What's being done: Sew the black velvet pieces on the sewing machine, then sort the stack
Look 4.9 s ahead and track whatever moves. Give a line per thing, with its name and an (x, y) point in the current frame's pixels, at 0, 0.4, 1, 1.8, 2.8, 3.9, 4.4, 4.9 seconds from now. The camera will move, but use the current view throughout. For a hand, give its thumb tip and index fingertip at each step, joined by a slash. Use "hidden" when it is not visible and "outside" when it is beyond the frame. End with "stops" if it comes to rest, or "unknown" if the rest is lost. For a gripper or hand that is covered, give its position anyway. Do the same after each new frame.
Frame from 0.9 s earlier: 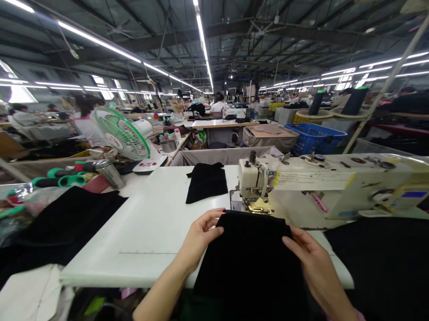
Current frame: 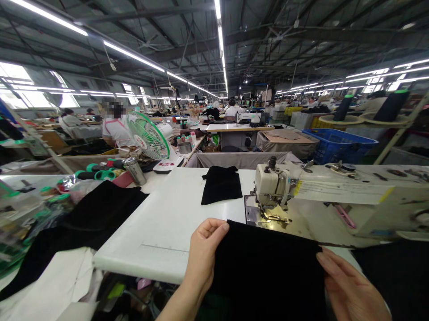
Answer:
black velvet piece: (268, 272) (270, 274) (254, 259) (251, 255) (246, 230) (237, 200) (229, 188) (230, 191)
left hand: (230, 225)/(226, 228) (227, 226)/(216, 223) (224, 212)/(212, 212) (257, 214)/(257, 212) (264, 279)/(280, 279) (256, 216)/(262, 210) (248, 213)/(250, 200) (281, 246)/(274, 256)
right hand: (319, 255)/(317, 250) (310, 247)/(310, 246) (300, 257)/(303, 255) (295, 299)/(280, 295) (286, 275)/(271, 268) unknown

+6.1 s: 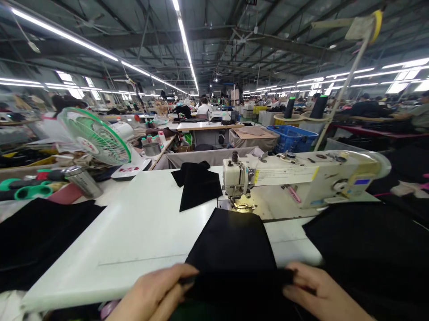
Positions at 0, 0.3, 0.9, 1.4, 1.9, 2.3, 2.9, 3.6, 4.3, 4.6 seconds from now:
black velvet piece: (233, 254) (233, 242) (232, 253) (225, 254) (226, 256) (225, 255) (226, 251) (229, 247) (216, 249) (218, 239)
right hand: (281, 283)/(285, 292) (261, 227)/(263, 229) (257, 229)/(254, 225) (263, 226)/(262, 220) (264, 228)/(267, 223) (268, 227)/(268, 222) (263, 221)/(263, 222) (263, 219)/(265, 221) (258, 280)/(245, 276) (255, 269)/(246, 273)

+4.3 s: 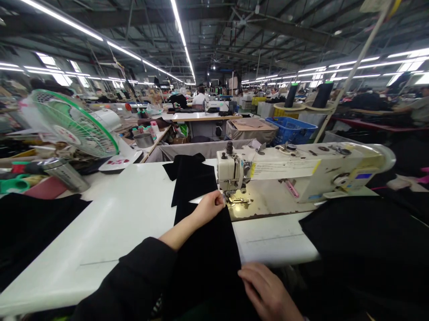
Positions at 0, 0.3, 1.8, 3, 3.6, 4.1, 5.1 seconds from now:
black velvet piece: (193, 183) (193, 183) (193, 183) (193, 183) (150, 186) (156, 284) (175, 287)
black velvet piece: (206, 250) (209, 238) (201, 205) (190, 187) (174, 202) stops
left hand: (222, 207)/(221, 207) (223, 202)/(221, 199) (228, 235)/(236, 230) (208, 190)/(202, 180) (152, 198)/(153, 203) (173, 260)/(181, 249) (145, 258)/(144, 264)
right hand: (251, 280)/(238, 277) (248, 269)/(239, 273) (236, 229)/(230, 230) (240, 238)/(237, 227) (238, 238)/(237, 229) (202, 231)/(208, 220) (199, 232)/(201, 233)

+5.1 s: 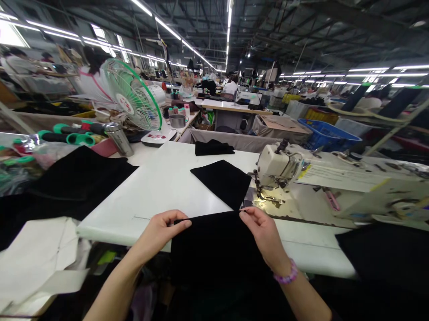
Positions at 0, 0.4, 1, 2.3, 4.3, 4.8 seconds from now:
black velvet piece: (214, 254) (221, 250) (192, 181) (176, 165) (198, 139) hidden
black velvet piece: (225, 181) (225, 181) (225, 181) (220, 196) (218, 139) hidden
black velvet piece: (214, 147) (214, 147) (214, 147) (214, 147) (226, 141) hidden
left hand: (192, 223)/(188, 227) (192, 215)/(186, 222) (213, 151)/(213, 145) (233, 166)/(229, 167) (223, 151)/(210, 143) unknown
right hand: (241, 213)/(239, 215) (252, 207)/(250, 212) (251, 210)/(244, 213) (245, 199)/(245, 197) (264, 235)/(259, 231) (367, 289)/(369, 265)

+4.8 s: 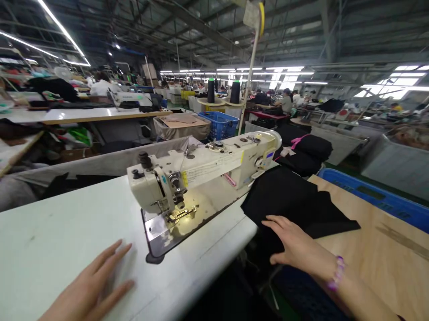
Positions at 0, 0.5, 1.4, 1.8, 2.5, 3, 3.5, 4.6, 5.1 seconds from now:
black velvet piece: (292, 203) (294, 209) hidden outside (168, 309) (168, 298) (178, 275) (157, 306) (163, 299)
right hand: (268, 245)/(263, 224) (328, 187)/(317, 184) outside/(185, 264) (190, 262)/(194, 244) unknown

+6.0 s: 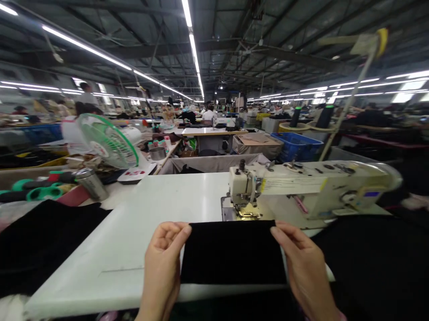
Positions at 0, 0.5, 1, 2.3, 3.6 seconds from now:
black velvet piece: (231, 252) (228, 250) (218, 249) (221, 251) (215, 205)
left hand: (192, 228)/(180, 234) (192, 229)/(172, 244) (185, 218)/(166, 229) (235, 211)/(234, 208) (233, 224)/(242, 225)
right hand: (275, 231)/(277, 227) (272, 227)/(272, 227) (263, 250)/(268, 244) (261, 279)/(248, 278) (288, 242)/(281, 236)

